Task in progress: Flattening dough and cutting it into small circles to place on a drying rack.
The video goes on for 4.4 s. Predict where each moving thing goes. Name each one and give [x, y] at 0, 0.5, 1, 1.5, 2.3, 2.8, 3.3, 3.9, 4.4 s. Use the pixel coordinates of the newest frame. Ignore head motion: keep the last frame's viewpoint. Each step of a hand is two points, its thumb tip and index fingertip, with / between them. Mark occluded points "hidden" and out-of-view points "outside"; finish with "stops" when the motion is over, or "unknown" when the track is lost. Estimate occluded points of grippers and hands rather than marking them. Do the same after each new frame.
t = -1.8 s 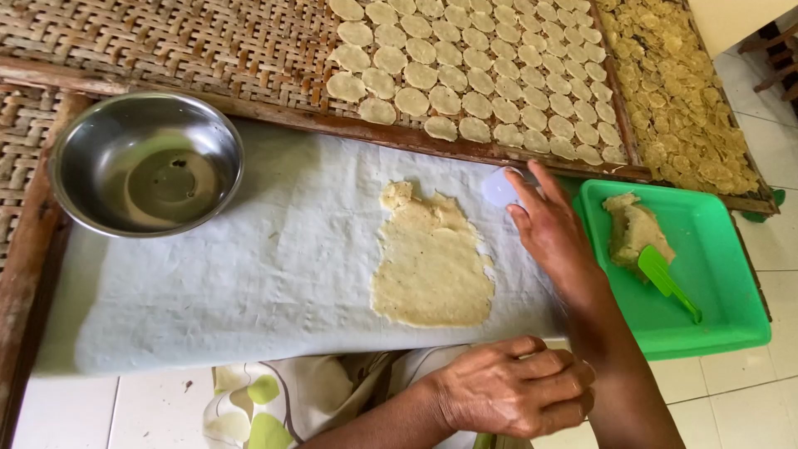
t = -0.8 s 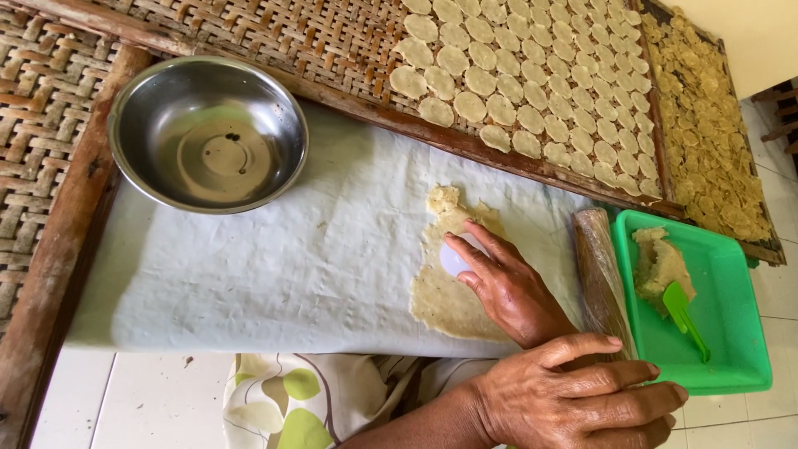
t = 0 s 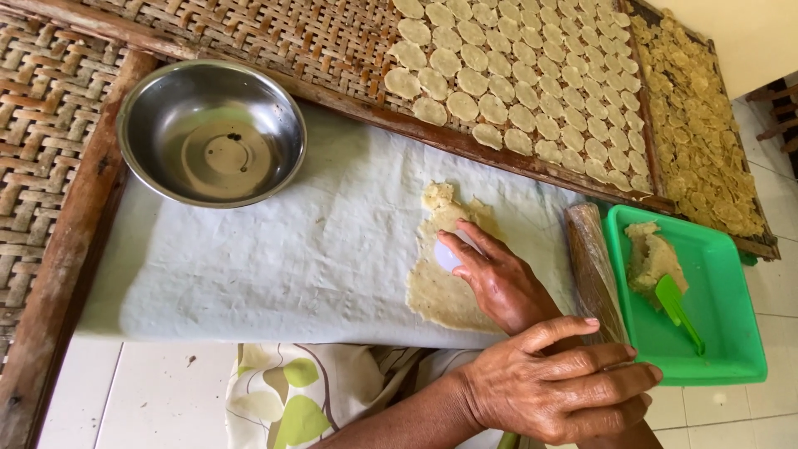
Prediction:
small translucent plastic cup cutter: [450, 253] [453, 250] [491, 259] [481, 255] [480, 251] [477, 262] [436, 281] [437, 283] [518, 279]
left hand: [612, 406]/[642, 398] [608, 435]/[627, 426] [613, 432]/[624, 424] [611, 430]/[616, 423] [612, 432]/[646, 428] [620, 440]/[669, 429] [615, 443]/[684, 433] outside/[689, 438] outside
right hand: [460, 271]/[444, 233] [460, 269]/[448, 229] [495, 279]/[488, 238] [482, 274]/[480, 234] [485, 271]/[480, 232] [476, 284]/[473, 239] [444, 309]/[428, 264] [446, 307]/[430, 263] [517, 301]/[522, 256]

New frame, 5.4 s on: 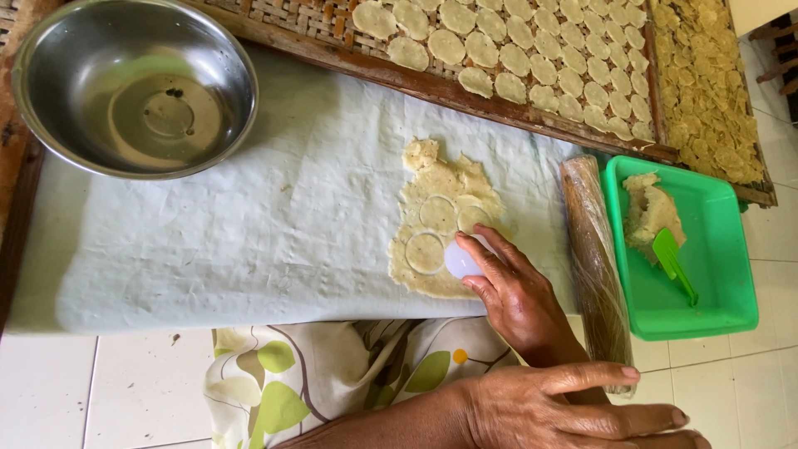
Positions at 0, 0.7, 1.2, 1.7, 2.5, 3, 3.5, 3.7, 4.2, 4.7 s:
small translucent plastic cup cutter: [463, 258] [461, 259] [546, 248] [498, 255] [489, 249] [488, 253] [487, 255] [490, 253] [535, 236] [538, 234]
left hand: outside/[683, 443] outside outside outside/[673, 448] outside outside outside outside outside outside
right hand: [467, 282]/[462, 237] [465, 280]/[462, 237] [547, 270]/[561, 224] [503, 275]/[505, 231] [492, 268]/[494, 223] [490, 272]/[492, 227] [486, 273]/[490, 229] [489, 274]/[495, 228] [542, 251]/[546, 211] [527, 293]/[503, 274]

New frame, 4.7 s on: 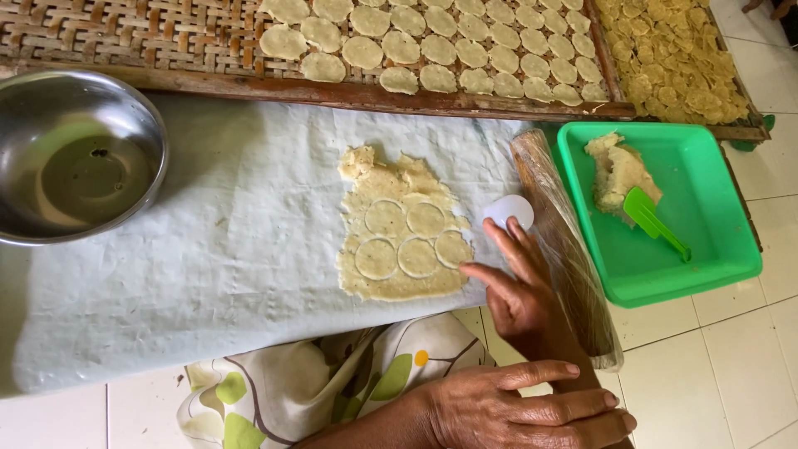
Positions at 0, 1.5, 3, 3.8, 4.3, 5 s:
thin strip of scrap dough: hidden hidden hidden [428, 305] [417, 296] [410, 302]
left hand: [566, 431]/[621, 429] [561, 444]/[621, 425] [556, 435]/[620, 419] [548, 436]/[621, 429] [542, 434]/[616, 405] [416, 355]/[414, 319]
right hand: [493, 282]/[465, 268] [488, 293]/[469, 272] [457, 299]/[453, 280] [441, 326]/[444, 297] [433, 309]/[423, 293] [434, 320]/[436, 295]

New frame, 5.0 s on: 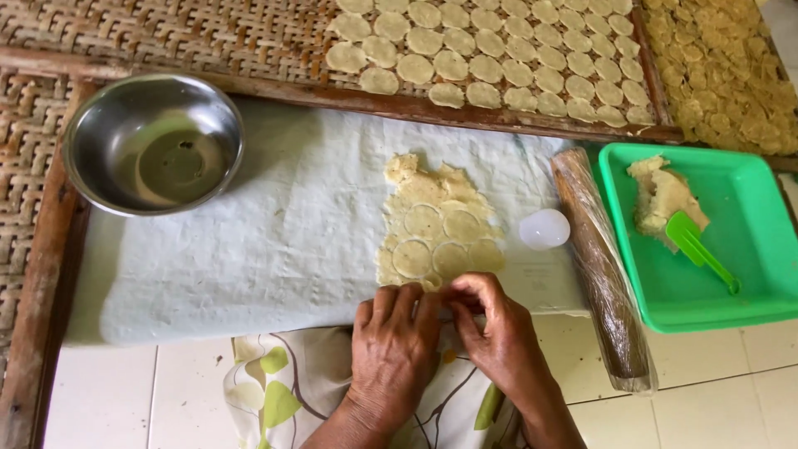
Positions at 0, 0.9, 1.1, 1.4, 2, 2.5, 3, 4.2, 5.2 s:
flattened piece of dough: [438, 228] [438, 228] [438, 228] [438, 228] [438, 228] [438, 228] [451, 205] [449, 180] [466, 183]
thin strip of scrap dough: [433, 287] [434, 297] [418, 291] [378, 276] [400, 134] [411, 168] hidden hidden hidden
left hand: [434, 334]/[434, 300] [440, 321]/[429, 305] [409, 316]/[398, 305] [352, 288]/[342, 281] [387, 130]/[382, 113] [410, 173]/[395, 164] [391, 211]/[388, 199] [408, 136]/[409, 129] [408, 120]/[428, 78]
right hand: [456, 308]/[458, 283] [487, 310]/[494, 280] [492, 311]/[499, 281] [488, 311]/[496, 282] [490, 307]/[494, 280] [487, 308]/[492, 281] [488, 309]/[490, 285] [490, 301]/[491, 278] [491, 261]/[484, 239]

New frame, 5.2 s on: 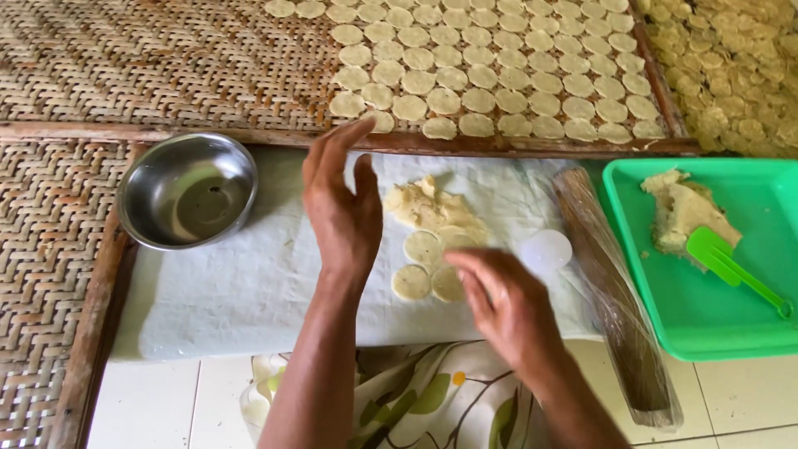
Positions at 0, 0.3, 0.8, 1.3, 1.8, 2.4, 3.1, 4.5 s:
flattened piece of dough: [430, 207] [394, 220] [423, 225] [472, 201] [454, 205] [422, 202] stops
left hand: [367, 161]/[374, 127] [317, 179]/[317, 140] [331, 181]/[333, 145] [342, 173]/[344, 144] [355, 176]/[347, 144] stops
right hand: [462, 274]/[451, 254] [407, 213]/[373, 205] [427, 198]/[417, 198] [511, 212]/[495, 175] [496, 219]/[499, 189] [460, 263]/[421, 258] [451, 266]/[420, 263] [431, 273]/[430, 262]

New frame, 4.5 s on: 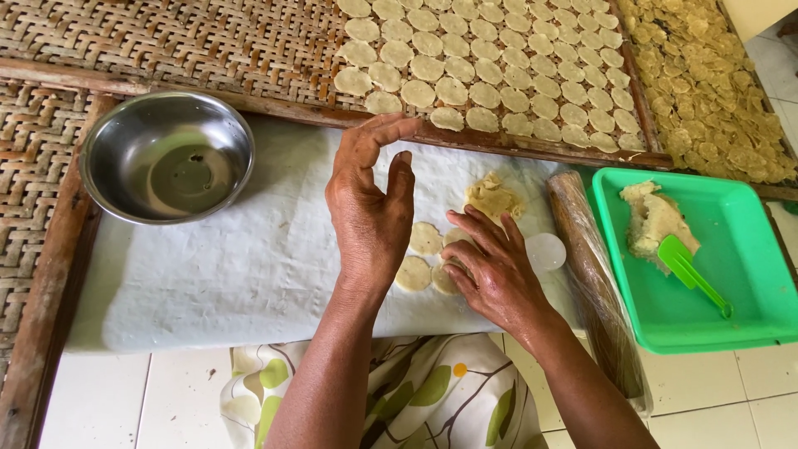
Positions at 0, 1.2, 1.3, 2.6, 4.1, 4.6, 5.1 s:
right hand: [448, 270]/[450, 259] [499, 210]/[492, 200] [520, 211]/[498, 196] [517, 223]/[489, 205] [481, 253]/[486, 244] [477, 255]/[484, 245] [500, 222]/[505, 213]

